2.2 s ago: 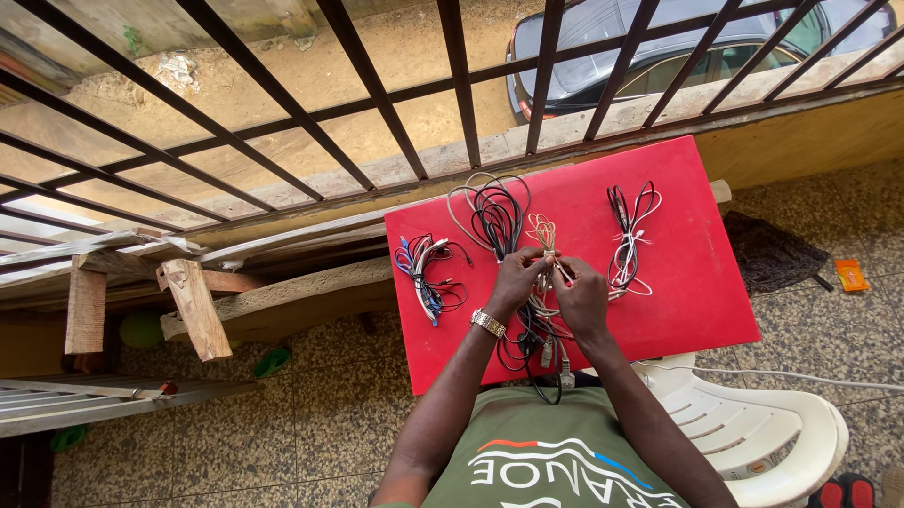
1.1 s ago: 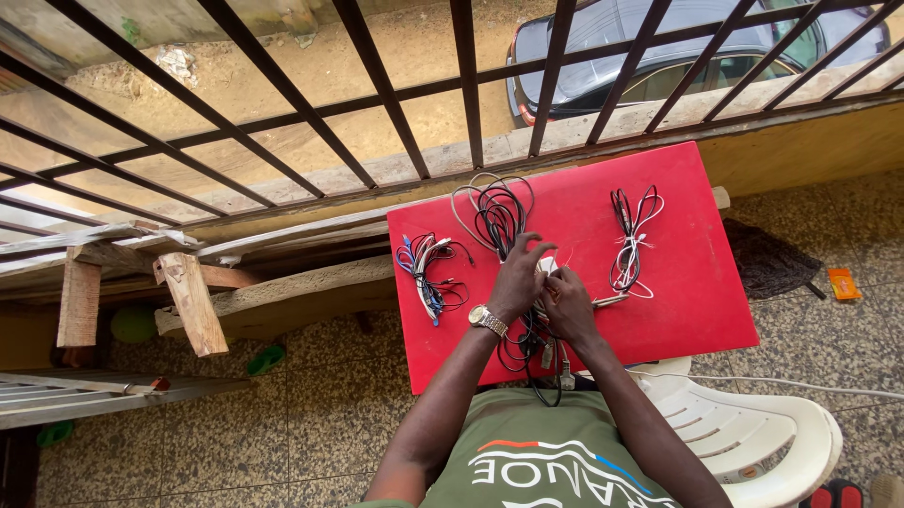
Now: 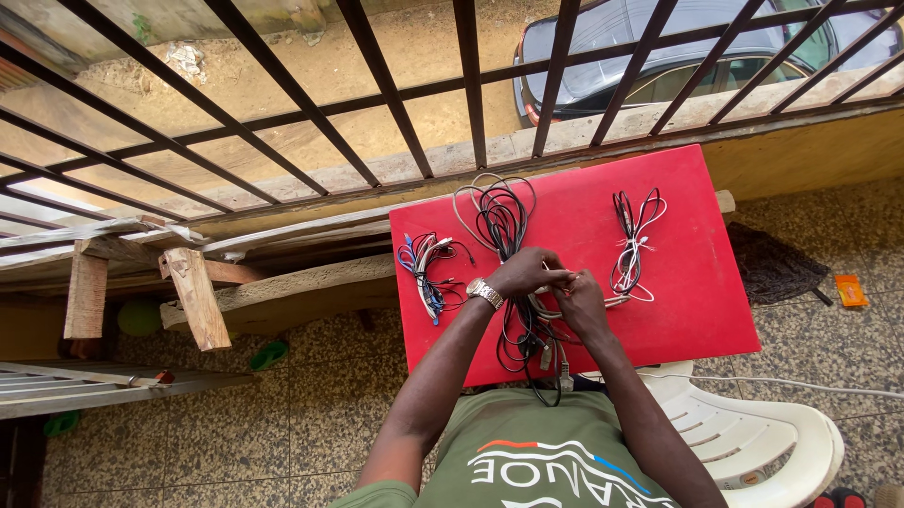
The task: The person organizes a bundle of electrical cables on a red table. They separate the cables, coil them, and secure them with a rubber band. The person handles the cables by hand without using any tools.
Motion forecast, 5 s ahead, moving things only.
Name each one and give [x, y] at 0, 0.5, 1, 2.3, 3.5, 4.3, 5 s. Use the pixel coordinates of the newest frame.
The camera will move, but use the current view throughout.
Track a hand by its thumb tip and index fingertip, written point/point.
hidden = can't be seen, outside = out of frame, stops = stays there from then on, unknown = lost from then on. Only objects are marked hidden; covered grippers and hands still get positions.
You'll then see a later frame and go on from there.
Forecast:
left hand: [564, 273]/[558, 274] [584, 274]/[549, 280] [568, 271]/[567, 272] [538, 291]/[538, 289] [542, 278]/[543, 278] [550, 277]/[551, 274] [549, 269]/[553, 268]

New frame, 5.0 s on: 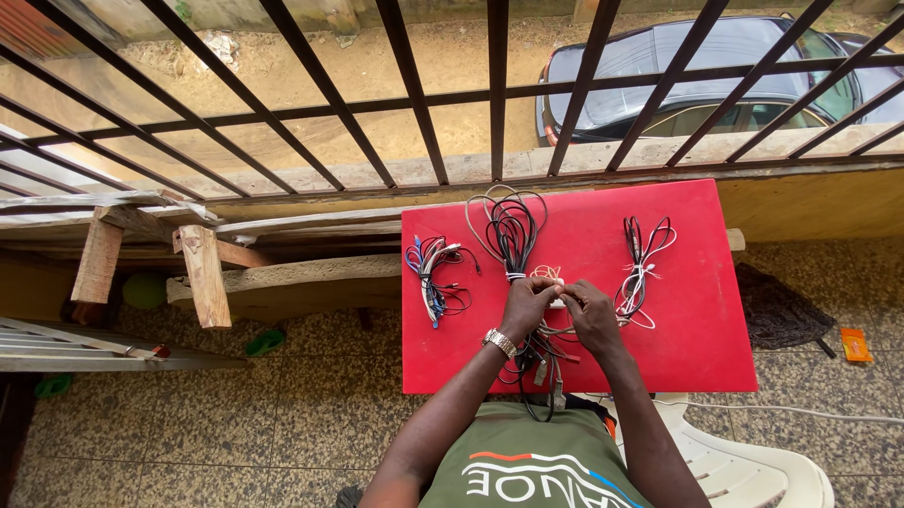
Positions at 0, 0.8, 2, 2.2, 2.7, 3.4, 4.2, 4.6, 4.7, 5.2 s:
coiled beige cable with white charger: [549, 288] [554, 287] [556, 289] [555, 289] [562, 296] [562, 291] [567, 284] [557, 287] stops
left hand: [560, 287]/[563, 286] [561, 295]/[562, 293] [557, 285]/[557, 296] [554, 285]/[557, 292] [548, 295]/[550, 299] [563, 295]/[559, 295] [562, 287]/[564, 289] [551, 284]/[553, 284] stops
right hand: [565, 295]/[561, 290] [562, 300]/[559, 291] [563, 290]/[566, 284] [560, 294]/[563, 285] [590, 295]/[586, 299] [571, 288]/[574, 283] [588, 283]/[585, 292] [607, 266]/[615, 289] [586, 279]/[597, 278] [569, 289]/[572, 285]

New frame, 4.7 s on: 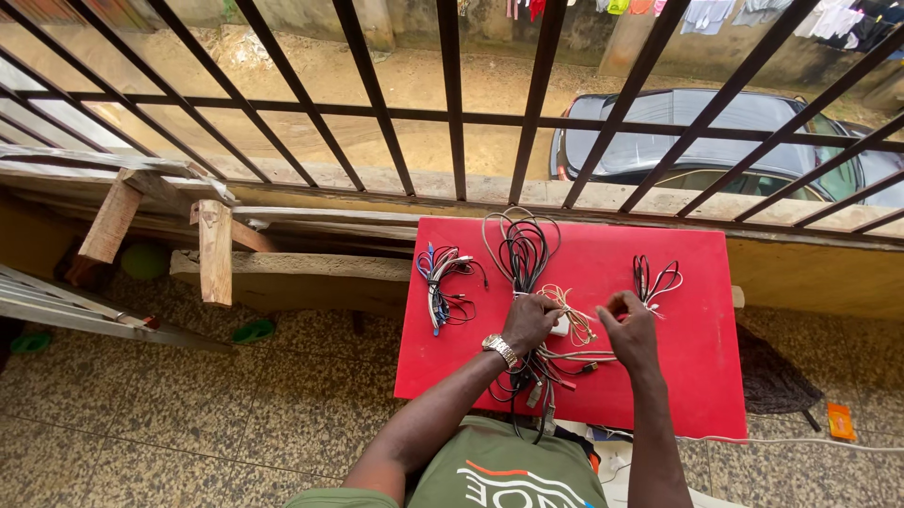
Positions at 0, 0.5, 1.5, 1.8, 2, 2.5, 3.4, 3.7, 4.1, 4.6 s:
left hand: [562, 308]/[563, 309] [567, 309]/[569, 309] [572, 309]/[577, 308] [573, 309]/[571, 306] [571, 307]/[572, 306] [569, 301]/[562, 303] [570, 302]/[569, 301] [574, 307]/[570, 305] stops
right hand: [598, 309]/[609, 309] [580, 316]/[583, 313] [577, 315]/[577, 307] [579, 300]/[576, 296] [576, 306]/[574, 300] [572, 306]/[571, 298] [574, 307]/[572, 299] [580, 303]/[577, 301] [581, 302]/[578, 302] [594, 300]/[596, 297]

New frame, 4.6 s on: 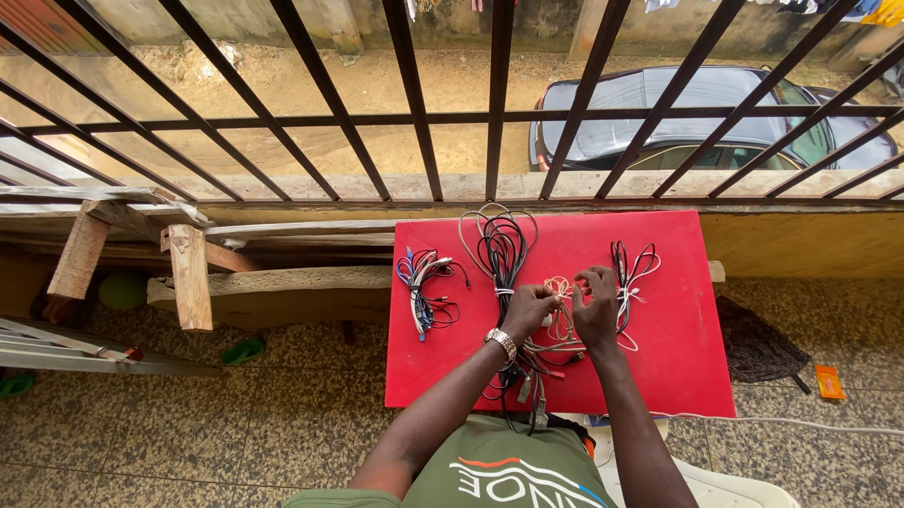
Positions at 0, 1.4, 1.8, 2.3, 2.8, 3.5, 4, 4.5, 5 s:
left hand: [561, 295]/[560, 304] [548, 287]/[550, 297] [549, 292]/[548, 298] [549, 293]/[552, 298] [546, 300]/[549, 298] [552, 300]/[548, 299] [549, 296]/[549, 294] [569, 307]/[566, 297] [544, 312]/[540, 273]
right hand: [572, 287]/[574, 284] [552, 295]/[563, 294] [553, 296]/[556, 295] [555, 294]/[562, 286] [549, 304]/[558, 302] [556, 295]/[561, 291] [560, 296]/[564, 294] [571, 292]/[569, 293] [566, 292]/[571, 288]

